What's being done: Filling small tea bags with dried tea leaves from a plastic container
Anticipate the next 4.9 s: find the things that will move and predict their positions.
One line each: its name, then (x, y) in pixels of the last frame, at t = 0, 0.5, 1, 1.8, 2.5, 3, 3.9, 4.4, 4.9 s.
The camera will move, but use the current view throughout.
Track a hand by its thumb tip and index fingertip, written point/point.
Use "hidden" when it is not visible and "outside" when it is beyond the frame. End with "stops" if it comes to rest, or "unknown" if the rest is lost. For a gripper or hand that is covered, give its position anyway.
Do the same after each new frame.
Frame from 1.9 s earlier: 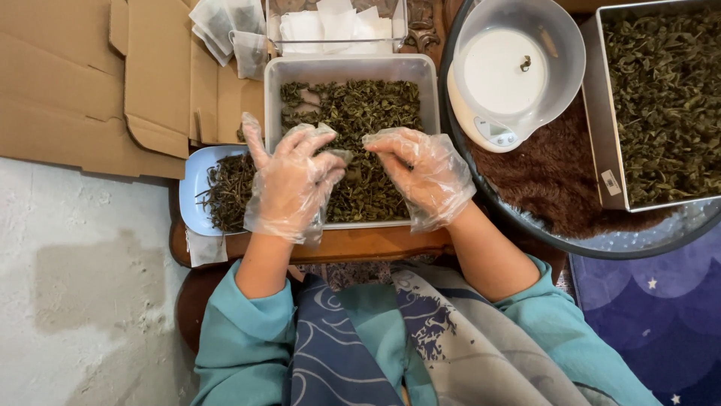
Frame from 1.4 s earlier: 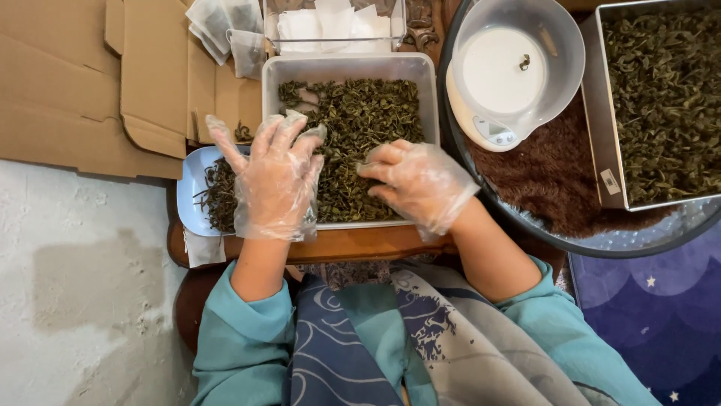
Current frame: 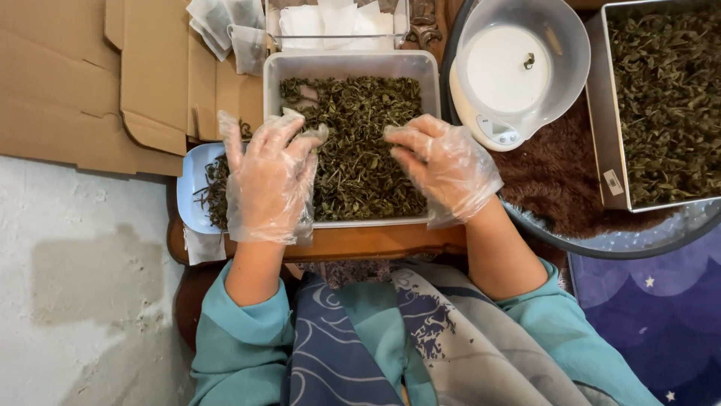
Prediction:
left hand: (314, 152)/(316, 142) (343, 187)/(331, 163) (332, 175)/(329, 169) (353, 175)/(350, 163) (362, 175)/(359, 136) (356, 163)/(352, 153) (252, 199)/(241, 184) (317, 185)/(315, 169) (326, 158)/(321, 153)
right hand: (387, 151)/(389, 139) (369, 172)/(372, 156) (370, 164)/(376, 156) (358, 170)/(355, 161) (365, 172)/(359, 169) (372, 168)/(362, 144) (367, 175)/(361, 169) (378, 161)/(387, 151) (369, 177)/(362, 159)

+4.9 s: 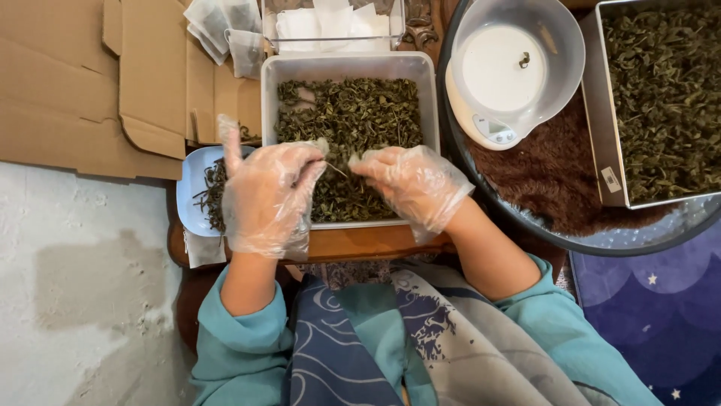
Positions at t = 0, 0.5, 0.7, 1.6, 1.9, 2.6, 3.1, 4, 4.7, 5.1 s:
left hand: (324, 161)/(319, 156) (341, 168)/(334, 159) (348, 174)/(336, 141) (201, 204)/(211, 223) (268, 166)/(256, 142) (340, 165)/(328, 144) (341, 166)/(337, 163) (312, 153)/(308, 149) (331, 170)/(324, 166) (345, 170)/(338, 166)
right hand: (368, 180)/(360, 161) (352, 180)/(355, 172) (359, 171)/(363, 164) (392, 167)/(387, 144) (375, 149)/(369, 119) (368, 167)/(367, 149) (367, 174)/(364, 162) (369, 157)/(369, 147) (371, 158)/(368, 152) (368, 162)/(360, 155)

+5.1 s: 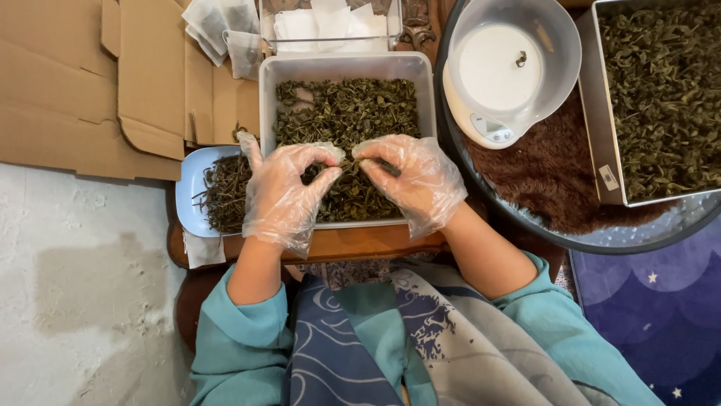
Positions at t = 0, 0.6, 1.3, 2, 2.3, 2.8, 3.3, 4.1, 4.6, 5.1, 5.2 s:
left hand: (342, 170)/(336, 166) (348, 177)/(349, 170) (369, 183)/(362, 139) (233, 166)/(239, 160) (254, 175)/(235, 154) (230, 180)/(219, 177) (298, 165)/(285, 144) (349, 173)/(343, 154) (332, 158)/(330, 153) (306, 159)/(300, 154) (306, 157)/(302, 152)
right hand: (365, 162)/(357, 155) (356, 170)/(347, 161) (360, 168)/(349, 163) (376, 152)/(365, 133) (370, 160)/(360, 148) (373, 167)/(378, 158) (377, 165)/(383, 144) (372, 167)/(375, 160) (368, 166)/(365, 156) (365, 175)/(357, 164) (365, 167)/(356, 154)

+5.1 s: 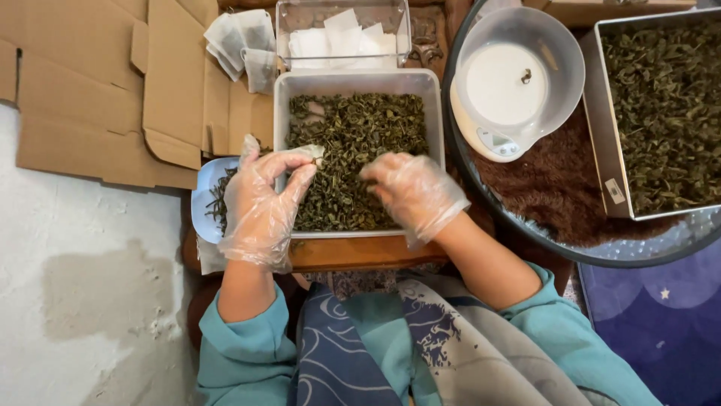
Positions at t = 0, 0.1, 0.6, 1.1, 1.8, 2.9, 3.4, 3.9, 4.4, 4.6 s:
left hand: (318, 171)/(312, 167) (318, 170)/(314, 165) (338, 175)/(334, 172) (364, 184)/(361, 180) (379, 185)/(374, 169) (339, 168)/(336, 159) (248, 197)/(238, 188) (335, 174)/(326, 156) (365, 184)/(365, 170) (364, 183)/(368, 168)
right hand: (373, 187)/(366, 177) (374, 179)/(365, 167) (386, 162)/(372, 124) (385, 166)/(383, 123) (372, 177)/(379, 131) (402, 144)/(392, 119) (372, 178)/(363, 166) (379, 186)/(377, 172) (369, 181)/(368, 175) (370, 181)/(371, 171)

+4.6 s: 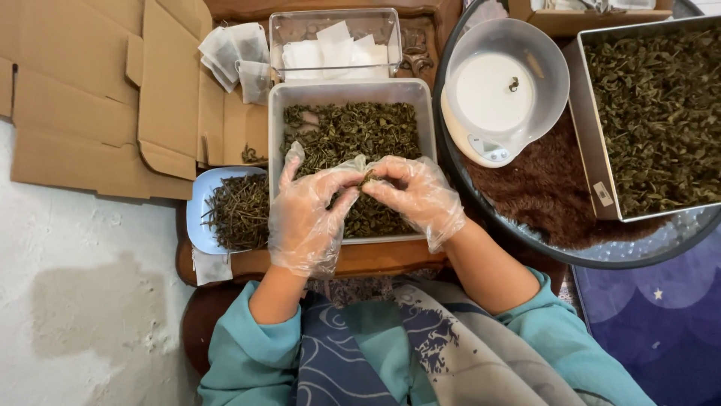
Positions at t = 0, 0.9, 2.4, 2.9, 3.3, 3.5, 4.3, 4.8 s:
left hand: (358, 189)/(361, 175) (361, 190)/(360, 175) (301, 192)/(294, 170) (311, 186)/(302, 168) (311, 180)/(306, 168) (333, 184)/(321, 176) (338, 186)/(332, 177) (352, 193)/(347, 188)
right hand: (363, 187)/(364, 178) (366, 189)/(366, 189) (378, 196)/(375, 160) (372, 186)/(368, 172) (381, 175)/(379, 172) (371, 188)/(375, 181) (367, 196)/(370, 183) (361, 199)/(359, 189)

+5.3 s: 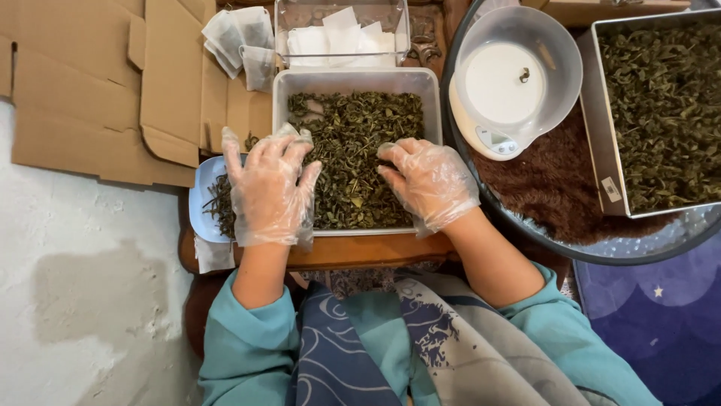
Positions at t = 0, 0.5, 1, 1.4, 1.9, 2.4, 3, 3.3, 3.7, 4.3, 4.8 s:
handful of dried tea leaves: hidden hidden (354, 150) (362, 167) hidden hidden hidden hidden hidden hidden hidden
left hand: (319, 160)/(307, 151) (311, 153)/(304, 127) (308, 149)/(303, 125) (304, 150)/(304, 127) (316, 149)/(311, 132) (346, 180)/(338, 150) (362, 180)/(360, 161) (355, 173)/(354, 163) (361, 175)/(355, 170) stops
right hand: (382, 173)/(386, 158) (341, 149)/(373, 90) (357, 174)/(349, 134) (354, 151)/(346, 120) (363, 208)/(358, 166) (377, 181)/(368, 161) (368, 176)/(355, 160) (373, 170)/(363, 160) (374, 171)/(363, 166) stops

